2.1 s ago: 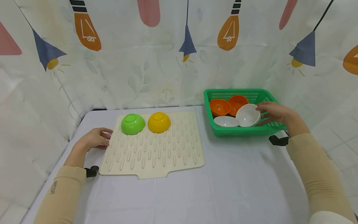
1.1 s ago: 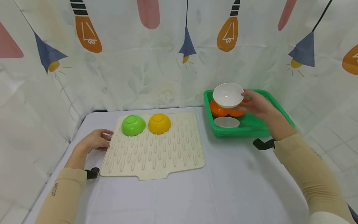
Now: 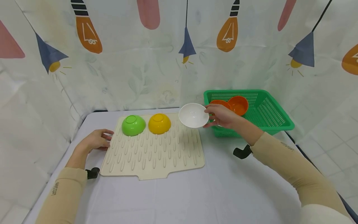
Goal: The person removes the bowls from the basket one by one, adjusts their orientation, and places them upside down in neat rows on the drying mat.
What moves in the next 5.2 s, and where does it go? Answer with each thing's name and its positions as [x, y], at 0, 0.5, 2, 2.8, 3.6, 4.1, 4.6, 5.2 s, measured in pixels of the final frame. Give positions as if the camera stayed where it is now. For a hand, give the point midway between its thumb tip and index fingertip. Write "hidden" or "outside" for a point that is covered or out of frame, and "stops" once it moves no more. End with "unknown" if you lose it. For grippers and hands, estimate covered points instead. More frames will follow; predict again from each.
white bowl: [194, 116] [183, 126] [174, 134] [173, 134] [169, 131] [175, 136] stops
left hand: [104, 141] [104, 141] [154, 131] [155, 132] [158, 138] [163, 145] [167, 147] [170, 141]
right hand: [198, 110] [186, 120] [178, 130] stops

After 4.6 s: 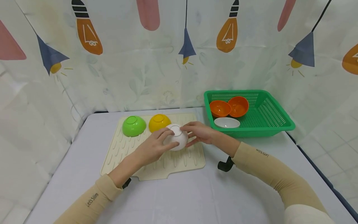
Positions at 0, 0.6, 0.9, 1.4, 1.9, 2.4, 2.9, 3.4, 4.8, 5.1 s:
white bowl: [176, 138] [177, 138] [177, 137] [177, 130] [179, 124] [181, 122] stops
left hand: [167, 148] [170, 142] [171, 140] [169, 132] [173, 126] [177, 123] [178, 123] [177, 123] [111, 120] [103, 130]
right hand: [175, 129] [176, 128] [177, 127] [175, 127] [176, 124] [179, 121] [180, 122] [180, 123] [242, 88] [244, 92]

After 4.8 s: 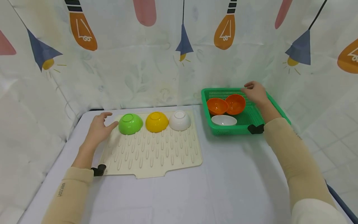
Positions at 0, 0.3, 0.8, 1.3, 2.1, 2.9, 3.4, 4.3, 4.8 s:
orange bowl: [235, 105] [235, 105] [235, 105] [234, 104] [234, 105] [239, 94] [222, 88] [192, 98] [181, 115]
left hand: [106, 118] [99, 128] [100, 138] stops
right hand: [240, 86] [241, 90] [241, 97] [237, 99] [239, 98] [245, 88] [227, 83] [197, 95] [185, 112]

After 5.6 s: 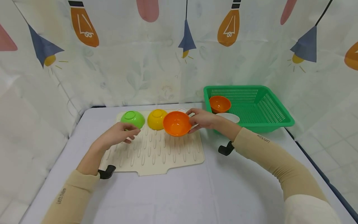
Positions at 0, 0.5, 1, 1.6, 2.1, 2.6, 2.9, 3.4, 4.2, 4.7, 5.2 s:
orange bowl: [177, 124] [175, 126] [174, 128] [172, 129] [170, 129] [174, 132] [174, 134] [175, 133] [165, 134] [148, 138] [132, 144]
left hand: [132, 132] [150, 124] [156, 124] [154, 126] [157, 133] [162, 139] [163, 141] [167, 139] [157, 135] [140, 138] [123, 145]
right hand: [182, 120] [179, 123] [179, 124] [175, 122] [174, 120] [172, 125] [172, 127] [173, 127] [165, 131] [147, 136] [130, 141]

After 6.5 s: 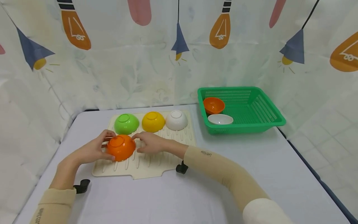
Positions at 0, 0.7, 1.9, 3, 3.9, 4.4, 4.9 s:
white bowl: [220, 119] [220, 119] [220, 119] [220, 119] [223, 118] [226, 110] [210, 104]
left hand: [108, 147] [95, 135] [95, 143] stops
right hand: [127, 146] [143, 140] [194, 104] [224, 114] [225, 112] [229, 103] [215, 100]

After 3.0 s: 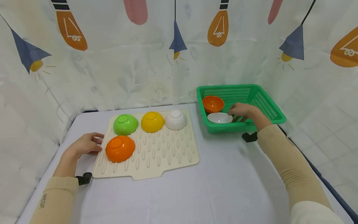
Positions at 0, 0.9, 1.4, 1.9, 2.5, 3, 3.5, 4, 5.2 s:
white bowl: [220, 118] [222, 117] [226, 108] [209, 103] [185, 115] [179, 120] [175, 122] [173, 125] [170, 130]
left hand: [94, 145] [94, 144] [94, 145] [94, 145] [94, 144] [92, 137] [112, 119] [142, 122] [153, 127]
right hand: [224, 113] [225, 111] [229, 102] [214, 99] [190, 109] [183, 114] [179, 116] [178, 119] [172, 119]

